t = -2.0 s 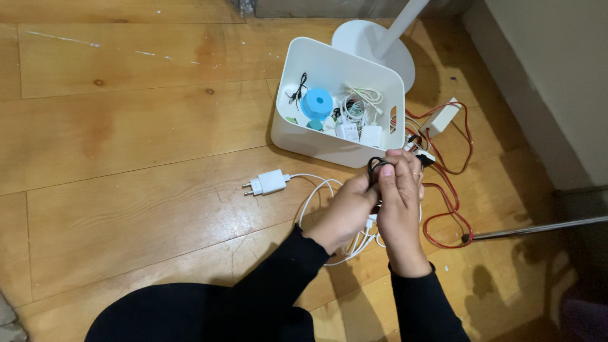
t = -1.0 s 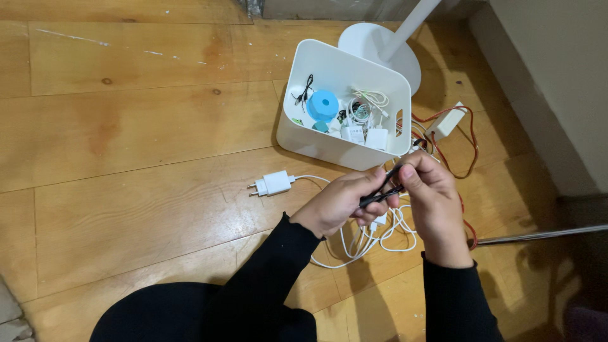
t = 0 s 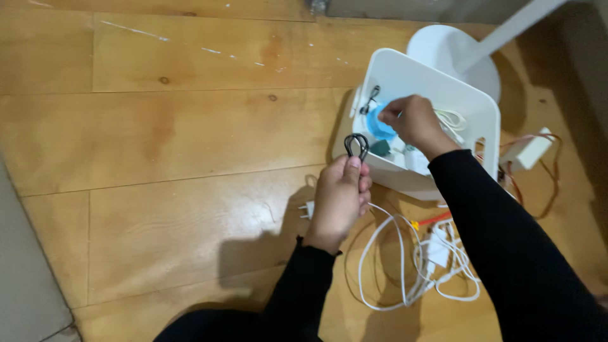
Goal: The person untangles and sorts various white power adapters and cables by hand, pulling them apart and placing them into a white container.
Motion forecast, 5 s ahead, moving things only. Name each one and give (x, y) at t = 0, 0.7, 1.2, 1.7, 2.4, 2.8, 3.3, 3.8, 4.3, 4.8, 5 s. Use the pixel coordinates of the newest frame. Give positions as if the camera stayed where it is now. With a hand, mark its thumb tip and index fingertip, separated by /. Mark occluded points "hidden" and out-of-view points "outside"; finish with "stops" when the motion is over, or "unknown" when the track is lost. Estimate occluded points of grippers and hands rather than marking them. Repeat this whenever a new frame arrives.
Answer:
black coiled cable: (356, 150) (359, 140) (432, 188) (448, 230) (474, 227) (478, 234) (478, 221) (476, 220) (481, 221) (472, 212) (473, 208)
black twist tie: hidden (373, 119) (435, 212) hidden hidden hidden hidden hidden hidden hidden hidden
left hand: (358, 160)/(368, 175) (359, 152)/(370, 164) (424, 194)/(427, 208) (440, 227)/(444, 232) (460, 229)/(460, 252) (464, 232)/(452, 251) (462, 220)/(460, 238) (460, 219)/(459, 241) (465, 214)/(465, 225) (459, 207)/(459, 219) (459, 208)/(456, 222)
right hand: (379, 115)/(379, 117) (386, 131)/(385, 129) (447, 218)/(447, 213) (463, 233)/(466, 233) (477, 231)/(465, 219) (462, 252)/(463, 224) (470, 250)/(471, 218) (471, 226)/(474, 220) (467, 237)/(473, 235) (461, 235)/(468, 234) (484, 223)/(460, 227)

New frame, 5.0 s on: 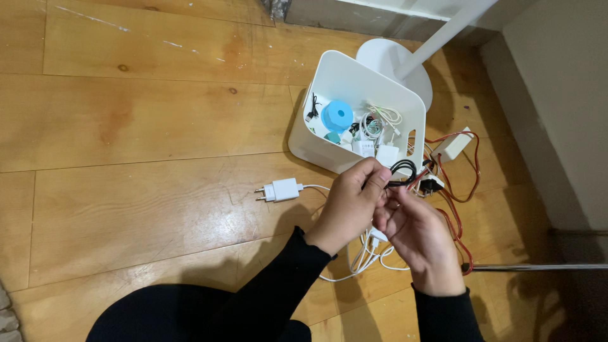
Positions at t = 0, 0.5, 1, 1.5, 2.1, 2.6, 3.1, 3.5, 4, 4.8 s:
black coiled cable: (400, 174) (399, 180) (382, 170) (391, 174) (398, 175) (399, 176) (379, 189) (366, 113) (316, 122) (316, 122)
left hand: (387, 172)/(387, 186) (389, 176)/(386, 183) (373, 169)/(369, 185) (380, 171)/(380, 177) (384, 172)/(385, 179) (391, 175)/(386, 185) (373, 181)/(360, 195) (327, 135)/(338, 132) (329, 143)/(343, 150) (370, 177)/(374, 182)
right hand: (411, 188)/(392, 193) (390, 194)/(382, 190) (385, 183)/(389, 187) (392, 186)/(384, 194) (394, 190)/(387, 185) (395, 194)/(395, 203) (372, 211)/(376, 206) (372, 112)/(375, 121) (339, 86)/(336, 86) (431, 230)/(427, 228)

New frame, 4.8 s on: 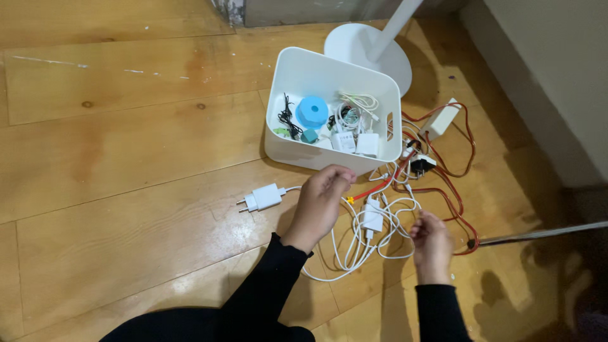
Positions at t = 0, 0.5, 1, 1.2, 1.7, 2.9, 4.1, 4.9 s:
white charger with thick cable: (372, 217) (372, 217) (370, 221) (372, 216) (377, 216) (363, 208) (437, 169) (450, 164)
left hand: (345, 174)/(351, 178) (296, 148)/(309, 153) (352, 195)/(347, 187) (362, 193)/(362, 201) (363, 189)/(361, 197) (364, 188)/(357, 190) (334, 226)/(326, 226) (329, 156)/(378, 168)
right hand: (429, 215)/(424, 212) (341, 219)/(353, 213) (358, 191)/(362, 191) (394, 182)/(394, 179) (440, 210)/(434, 217) (474, 235)/(491, 231) outside (510, 187)/(467, 183)

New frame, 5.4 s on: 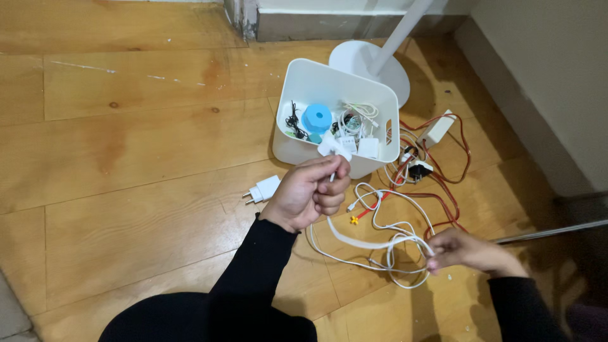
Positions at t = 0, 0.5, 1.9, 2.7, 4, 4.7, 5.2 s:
white charger with thick cable: (333, 148) (345, 168) (341, 175) (338, 177) (337, 174) (358, 196) (366, 201)
left hand: (332, 157)/(334, 173) (356, 171)/(363, 187) (389, 203)/(385, 208) (340, 159)/(340, 174) (338, 154)/(358, 160) (351, 170)/(358, 181) (348, 172)/(351, 174)
right hand: (430, 264)/(434, 265) (405, 177)/(399, 178) (399, 181)/(392, 190) (344, 245)/(335, 249) (356, 218)/(360, 197) (364, 227)/(376, 196) (375, 204)/(376, 198)

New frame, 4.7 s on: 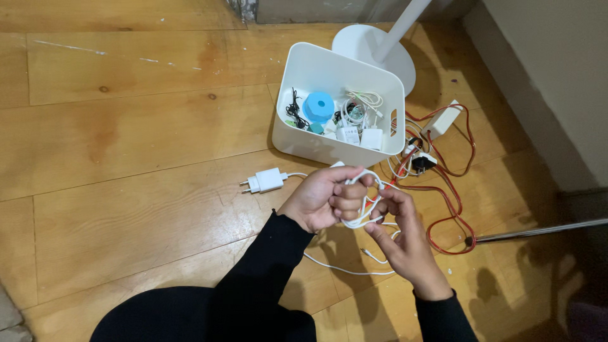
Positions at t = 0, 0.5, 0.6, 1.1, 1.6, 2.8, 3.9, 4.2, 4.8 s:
white charger with thick cable: (361, 193) (370, 199) (376, 200) (388, 165) (353, 177) (341, 165) (307, 155) (309, 161) (313, 166)
white adapter with printed label: (348, 135) (348, 135) (348, 135) (348, 135) (348, 135) (348, 135) (331, 121) (328, 125) (328, 125)
plain white square adapter: (371, 139) (371, 139) (371, 139) (371, 139) (371, 139) hidden (346, 132) (343, 139) (343, 139)
left hand: (355, 166)/(362, 178) (350, 167)/(354, 169) (353, 168)/(358, 169) (361, 164)/(341, 167) (364, 209)/(377, 156) (358, 180)/(357, 180) (328, 154)/(330, 151) (330, 160)/(330, 156) (331, 164)/(334, 161)
right hand: (366, 226)/(381, 194) (379, 203)/(381, 197) (380, 195)/(378, 193) (409, 148)/(401, 157) (362, 170)/(358, 177) (384, 139)/(367, 119) (358, 111)/(357, 97) (362, 152)/(357, 153) (354, 161)/(355, 161)

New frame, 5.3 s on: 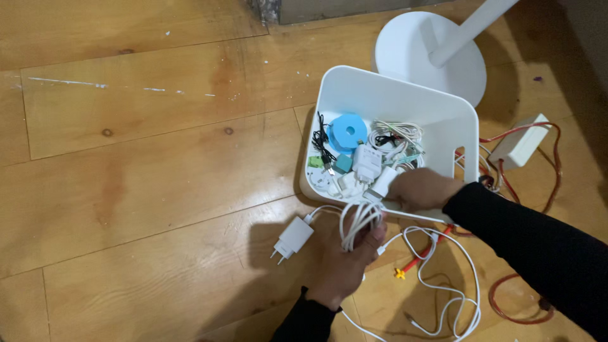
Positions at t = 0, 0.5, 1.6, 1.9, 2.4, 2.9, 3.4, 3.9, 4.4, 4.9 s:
white charger with thick cable: (359, 226) (368, 228) (388, 243) (405, 269) (409, 264) (362, 223) (411, 283) (416, 277) (419, 275) (383, 228)
yellowish rubber band: hidden (409, 224) (454, 252) (472, 284) (405, 270) (369, 246) (460, 287) (408, 268) (416, 261) hidden
left hand: (382, 231)/(382, 219) (392, 242)/(389, 225) (409, 262)/(406, 236) (415, 285)/(416, 255) (401, 273)/(400, 260) (381, 234)/(382, 235) (431, 295)/(423, 278) (412, 279)/(413, 258) (406, 278)/(410, 260) (402, 249)/(408, 239)
right hand: (402, 206)/(402, 200) (410, 227)/(405, 218) (448, 274)/(436, 241) (388, 313)/(429, 241) (391, 278)/(423, 247) (390, 281)/(416, 290) (464, 296)/(462, 252) (388, 278)/(411, 249) (394, 278)/(412, 249) (433, 282)/(448, 229)

